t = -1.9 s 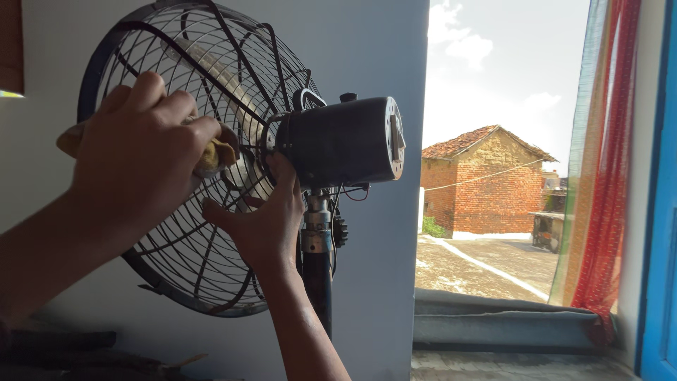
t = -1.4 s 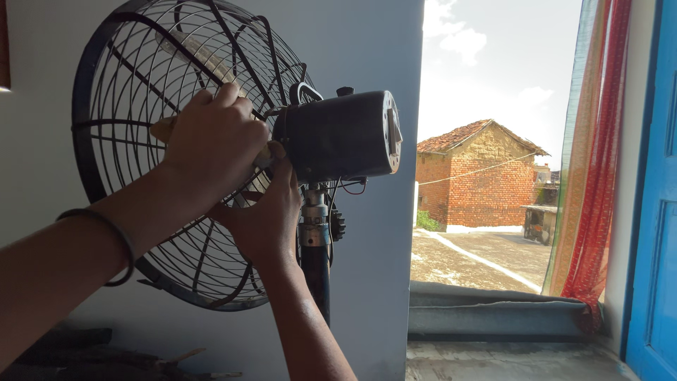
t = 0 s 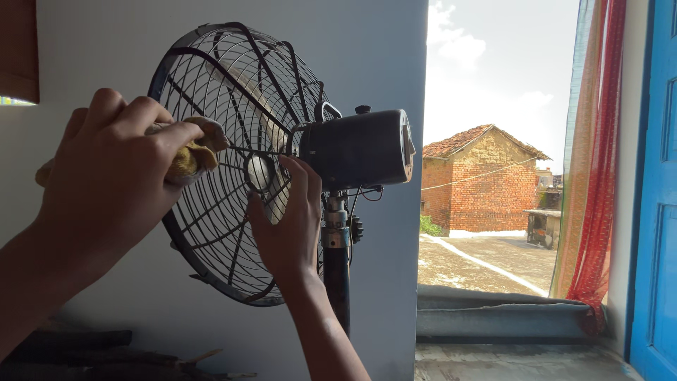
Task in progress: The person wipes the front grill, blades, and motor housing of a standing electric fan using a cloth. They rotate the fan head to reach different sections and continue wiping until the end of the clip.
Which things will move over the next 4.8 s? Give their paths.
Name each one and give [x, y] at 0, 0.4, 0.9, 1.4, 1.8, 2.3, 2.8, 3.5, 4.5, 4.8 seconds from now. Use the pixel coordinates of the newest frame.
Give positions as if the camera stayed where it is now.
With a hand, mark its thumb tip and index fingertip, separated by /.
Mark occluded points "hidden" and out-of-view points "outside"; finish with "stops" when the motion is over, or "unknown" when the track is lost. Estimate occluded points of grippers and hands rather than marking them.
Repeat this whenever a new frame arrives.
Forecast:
yellow cloth: [190, 151] [190, 146] [238, 152] [204, 154] [246, 172] [262, 171] [212, 160] [251, 161] [236, 161] [245, 159]
left hand: [189, 172]/[191, 129] [198, 166]/[188, 118] [241, 157]/[243, 142] [206, 170]/[211, 131] [243, 168]/[245, 135] [255, 170]/[250, 159] [208, 168]/[201, 135] [245, 172]/[232, 148] [231, 165]/[211, 148] [235, 164]/[224, 150]
right hand: [240, 197]/[282, 153] [170, 231]/[236, 139] [184, 229]/[275, 125] [177, 235]/[257, 128] [182, 241]/[251, 143] [183, 238]/[276, 148] [175, 239]/[287, 147] [181, 236]/[291, 146] [182, 236]/[300, 147] [176, 233]/[307, 149]

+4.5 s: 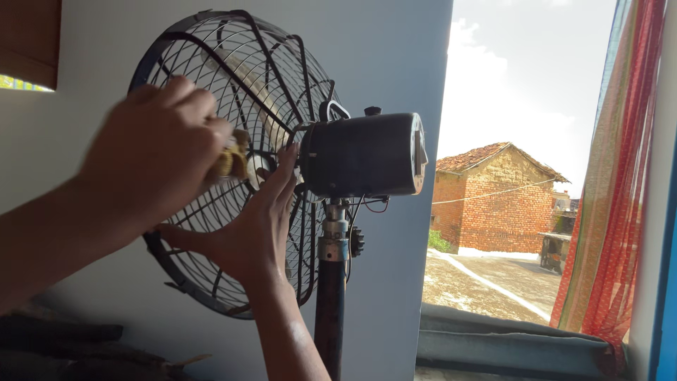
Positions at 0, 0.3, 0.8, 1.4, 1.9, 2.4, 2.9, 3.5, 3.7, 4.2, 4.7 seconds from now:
yellow cloth: [227, 159] [238, 157] [196, 136] [136, 155] [133, 109] [120, 134] [147, 39] [127, 113] [150, 50] [140, 128] [182, 59]
left hand: [222, 163]/[201, 143] [227, 161]/[216, 146] [267, 157]/[257, 150] [135, 171]/[127, 117] [153, 105]/[133, 83] [134, 128]/[132, 114] [148, 46]/[163, 29] [145, 118]/[140, 98] [143, 51]/[157, 40] [147, 130]/[144, 110] [177, 62]/[186, 41]
right hand: [162, 233]/[297, 149] [155, 230]/[304, 151] [157, 239]/[307, 154] [117, 239]/[191, 123] [137, 220]/[187, 123] [138, 225]/[182, 129] [128, 223]/[181, 130] [133, 219]/[183, 128] [136, 220]/[184, 127] [143, 230]/[194, 136] [156, 149]/[243, 80]

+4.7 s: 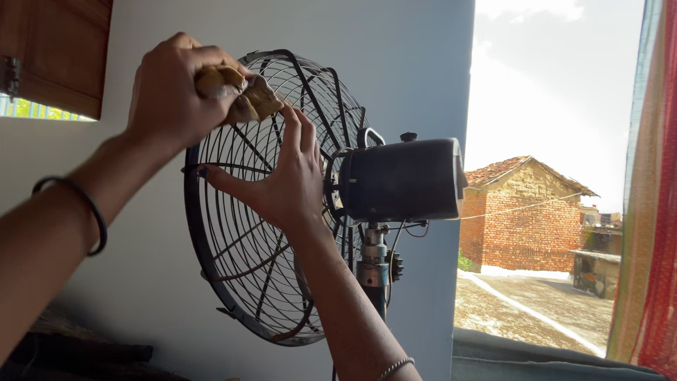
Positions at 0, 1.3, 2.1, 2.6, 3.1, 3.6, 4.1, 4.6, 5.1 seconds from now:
yellow cloth: [235, 92] [215, 116] [242, 144] [253, 134] [257, 111] [250, 154] [267, 123] [253, 157] [180, 156]
left hand: [230, 95]/[240, 76] [227, 123]/[221, 101] [241, 136]/[251, 126] [250, 144]/[265, 122] [250, 113]/[265, 95] [247, 163]/[255, 137] [257, 124]/[262, 99] [253, 168]/[262, 139] [188, 154]/[179, 150]
right hand: [211, 177]/[289, 109] [204, 179]/[289, 104] [208, 183]/[289, 134] [201, 183]/[294, 141] [219, 199]/[271, 166] [225, 207]/[275, 166] [218, 220]/[321, 172] [229, 231]/[294, 181] [170, 261]/[239, 160]

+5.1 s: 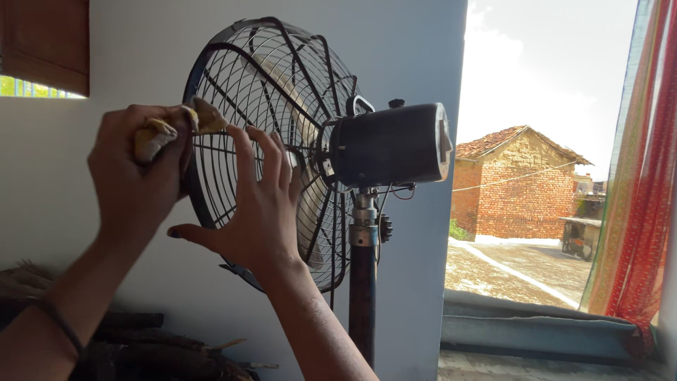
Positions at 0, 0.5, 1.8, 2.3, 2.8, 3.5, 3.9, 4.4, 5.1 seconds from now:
yellow cloth: [175, 127] [175, 198] [191, 247] [162, 148] [184, 248] [186, 245] [168, 151] [191, 236] [194, 251]
left hand: [182, 125]/[173, 120] [193, 186]/[173, 187] [199, 245]/[184, 234] [176, 149]/[159, 145] [202, 245]/[185, 242] [193, 237]/[174, 234] [168, 156]/[166, 147] [200, 235]/[196, 216] [203, 238]/[203, 223]
right hand: [172, 233]/[235, 130] [198, 253]/[227, 131] [200, 251]/[227, 133] [206, 249]/[229, 131] [206, 251]/[229, 135] [210, 247]/[227, 133] [190, 247]/[227, 132] [198, 236]/[231, 134] [207, 245]/[232, 135]

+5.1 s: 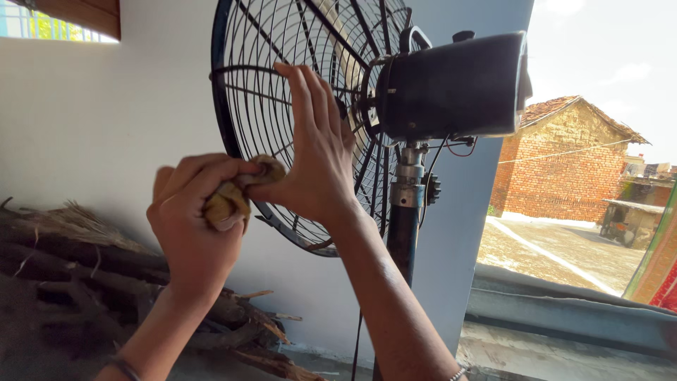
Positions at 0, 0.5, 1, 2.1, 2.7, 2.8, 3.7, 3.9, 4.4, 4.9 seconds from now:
yellow cloth: [237, 193] [215, 81] [246, 192] [241, 106] [251, 185] [250, 158] [258, 173] [262, 113] [274, 179] [276, 112]
left hand: [246, 180]/[247, 163] [217, 74]/[223, 57] [249, 189]/[250, 169] [244, 97]/[249, 82] [249, 174]/[261, 153] [254, 140]/[257, 126] [256, 180]/[271, 153] [257, 104]/[268, 86] [272, 177]/[290, 156] [281, 101]/[286, 82]
right hand: [248, 191]/[283, 66] [248, 206]/[283, 65] [249, 198]/[286, 66] [250, 199]/[288, 62] [249, 193]/[302, 80] [251, 197]/[310, 83] [258, 198]/[322, 83] [257, 193]/[325, 83] [279, 182]/[321, 83] [256, 194]/[323, 85]

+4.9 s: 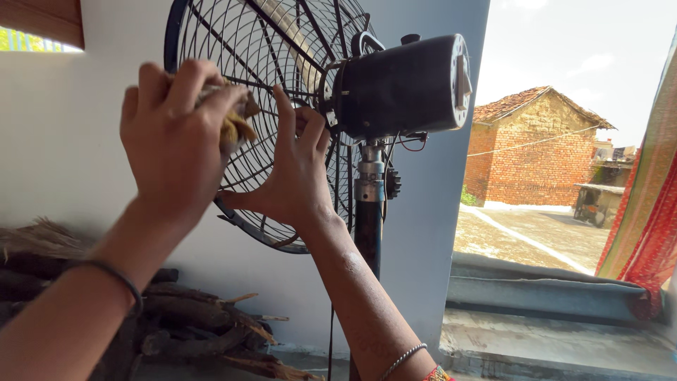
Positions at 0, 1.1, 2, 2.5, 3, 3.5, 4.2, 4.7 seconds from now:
yellow cloth: [233, 119] [244, 171] [251, 118] [251, 118] [259, 148] [249, 111] [258, 97] [275, 160]
left hand: [237, 108]/[239, 89] [244, 164]/[247, 144] [251, 114]/[250, 88] [249, 112]/[252, 93] [259, 151]/[256, 139] [250, 107]/[250, 79] [261, 105]/[258, 71] [269, 162]/[265, 142]
right hand: [223, 201]/[281, 90] [229, 200]/[280, 95] [232, 198]/[280, 81] [234, 194]/[282, 82] [240, 190]/[279, 79] [231, 195]/[282, 81] [233, 195]/[281, 85] [262, 204]/[294, 94]

